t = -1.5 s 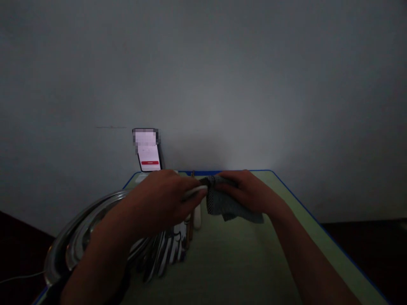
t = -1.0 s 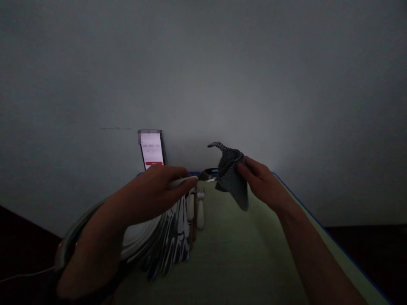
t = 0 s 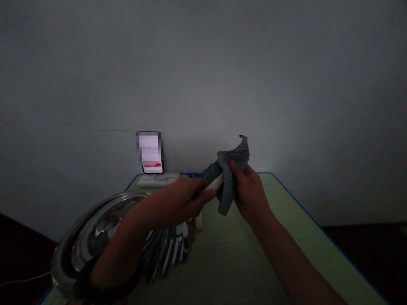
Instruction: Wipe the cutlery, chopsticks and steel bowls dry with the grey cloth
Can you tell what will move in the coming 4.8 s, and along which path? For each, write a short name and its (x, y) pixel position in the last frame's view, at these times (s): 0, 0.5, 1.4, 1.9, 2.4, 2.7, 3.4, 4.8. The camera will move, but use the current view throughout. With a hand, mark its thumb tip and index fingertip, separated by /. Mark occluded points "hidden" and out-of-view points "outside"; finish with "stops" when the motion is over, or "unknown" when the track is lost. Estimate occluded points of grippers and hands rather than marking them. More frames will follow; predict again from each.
grey cloth: (229, 169) (233, 174) (214, 194) (206, 187) (208, 197) (213, 198) (226, 212) (220, 229)
white-handled fork: (218, 182) (205, 169) (210, 194) (200, 178) (204, 177) (207, 177) (218, 192) (261, 175)
left hand: (215, 192)/(206, 204) (196, 182)/(188, 196) (204, 170)/(200, 175) (197, 165)/(194, 173) (201, 167)/(198, 171) (200, 166)/(198, 170) (216, 194)/(209, 205) (226, 197)/(222, 186)
right hand: (232, 160)/(226, 161) (235, 160)/(229, 166) (207, 182)/(207, 194) (210, 173)/(201, 180) (202, 185)/(203, 188) (205, 192)/(208, 192) (215, 198)/(221, 202) (262, 180)/(256, 174)

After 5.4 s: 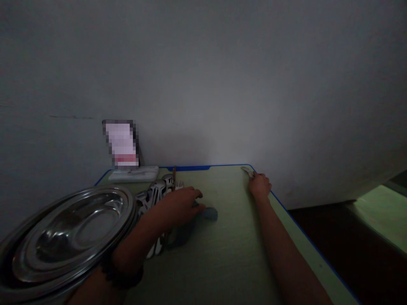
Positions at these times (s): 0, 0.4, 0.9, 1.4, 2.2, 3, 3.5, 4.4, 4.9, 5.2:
grey cloth: (196, 222) (196, 222) (200, 222) (206, 214) (216, 188) (201, 207) (199, 201) (191, 188) (185, 179) (182, 175)
white-handled fork: (169, 210) (169, 210) (174, 205) (182, 189) (163, 173) (162, 178) (161, 178) (148, 164) (120, 153) (125, 152)
left hand: (204, 207)/(202, 200) (171, 180)/(175, 177) (184, 205)/(178, 201) (181, 193)/(180, 192) (169, 179)/(165, 185) (171, 179)/(164, 187) (171, 180)/(164, 187) (181, 168)/(182, 177) (175, 160)/(160, 161) (173, 158)/(160, 164)
right hand: (253, 178)/(253, 173) (218, 176)/(214, 174) (210, 218)/(205, 209) (212, 208)/(208, 196) (209, 171)/(216, 176) (214, 198)/(213, 191) (210, 189)/(206, 187) unknown

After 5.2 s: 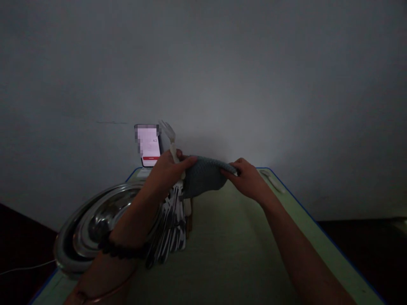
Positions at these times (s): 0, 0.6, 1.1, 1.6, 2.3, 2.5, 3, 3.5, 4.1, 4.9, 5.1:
grey cloth: (205, 175) (208, 170) (225, 168) (223, 194) (232, 151) (221, 159) (236, 159) (225, 163) (252, 151) (241, 151) (226, 160)
white-handled fork: (174, 151) (194, 176) (209, 178) (202, 188) (198, 149) (213, 165) (224, 174) (223, 161) (232, 174) (225, 180) (220, 165)
left hand: (197, 157)/(185, 163) (205, 176)/(199, 177) (218, 183)/(220, 177) (210, 190)/(211, 193) (199, 156)/(198, 164) (213, 168)/(212, 175) (224, 182)/(223, 194) (217, 184)/(214, 195) (225, 189)/(219, 200) (221, 198)/(214, 207) (218, 185)/(214, 194)
right hand: (223, 171)/(222, 170) (215, 167)/(213, 168) (217, 167)/(218, 166) (220, 192)/(213, 188) (248, 144)/(229, 143) (229, 152)/(215, 152) (240, 151)/(234, 166) (224, 156)/(219, 164) (253, 144)/(241, 147) (244, 146)/(237, 158) (233, 153)/(224, 168)

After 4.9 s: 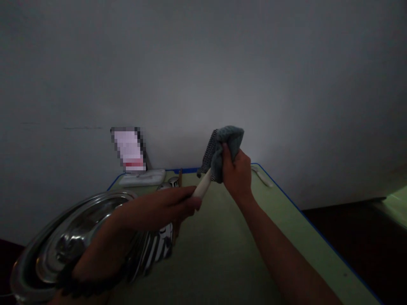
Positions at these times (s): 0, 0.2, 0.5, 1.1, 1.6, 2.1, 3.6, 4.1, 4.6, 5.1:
grey cloth: (223, 150) (209, 160) (197, 170) (190, 180) (211, 189) (205, 215) stops
white-handled fork: (205, 182) (198, 166) (190, 165) (146, 178) (166, 169) (172, 191) (256, 173) (259, 174) (256, 179) (256, 179)
white-handled fork: (171, 205) (171, 205) (171, 205) (171, 205) (171, 205) (171, 205) (171, 205) (171, 205) (171, 205) (178, 200)
left hand: (200, 203)/(196, 212) (199, 188)/(196, 198) (190, 189)/(187, 199) (173, 158)/(174, 164) (153, 148)/(157, 155) (188, 166)/(191, 167) (204, 207)/(203, 200) (199, 207)/(197, 199) (170, 194)/(174, 192) (182, 201)/(181, 192)
right hand: (223, 145)/(218, 158) (213, 153)/(206, 169) (194, 165)/(192, 171) (185, 181)/(185, 188) (205, 189)/(203, 192) (201, 181)/(192, 194) (263, 172)/(262, 172) (258, 174)/(262, 170) (240, 172)/(239, 166) (213, 189)/(210, 193)

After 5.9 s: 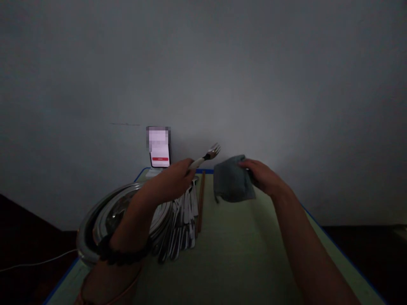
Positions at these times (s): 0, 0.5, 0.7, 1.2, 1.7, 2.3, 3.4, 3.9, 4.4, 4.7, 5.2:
grey cloth: (232, 180) (225, 159) (227, 158) (224, 157) (223, 187) (232, 160) (221, 161) (216, 161) (222, 160) (228, 160) (227, 161)
white-handled fork: (200, 161) (206, 158) (203, 159) (212, 172) (199, 177) (216, 165) (209, 151) (208, 170) (215, 164) (219, 171) (219, 172)
left hand: (196, 171)/(195, 174) (205, 165)/(203, 168) (206, 170)/(200, 168) (218, 177)/(218, 175) (206, 184)/(203, 190) (222, 167)/(215, 177) (209, 158)/(201, 170) (211, 174)/(209, 180) (218, 170)/(212, 179) (216, 183)/(214, 187) (218, 183)/(209, 195)
right hand: (237, 165)/(233, 167) (237, 144)/(231, 143) (245, 144)/(238, 143) (222, 150)/(219, 150) (219, 183)/(214, 182) (232, 147)/(224, 159) unknown

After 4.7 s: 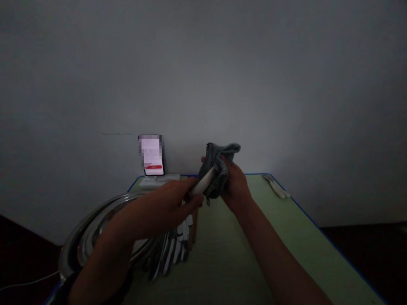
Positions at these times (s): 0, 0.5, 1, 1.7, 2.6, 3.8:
grey cloth: (219, 167) (218, 169) (215, 176) (209, 188) (203, 196) (216, 196)
white-handled fork: (205, 181) (206, 182) (213, 169) (193, 165) (185, 170) (201, 172)
left hand: (205, 193)/(205, 196) (208, 193)/(199, 206) (203, 189)/(196, 202) (187, 162)/(185, 172) (189, 164)/(184, 180) (195, 166)/(189, 179)

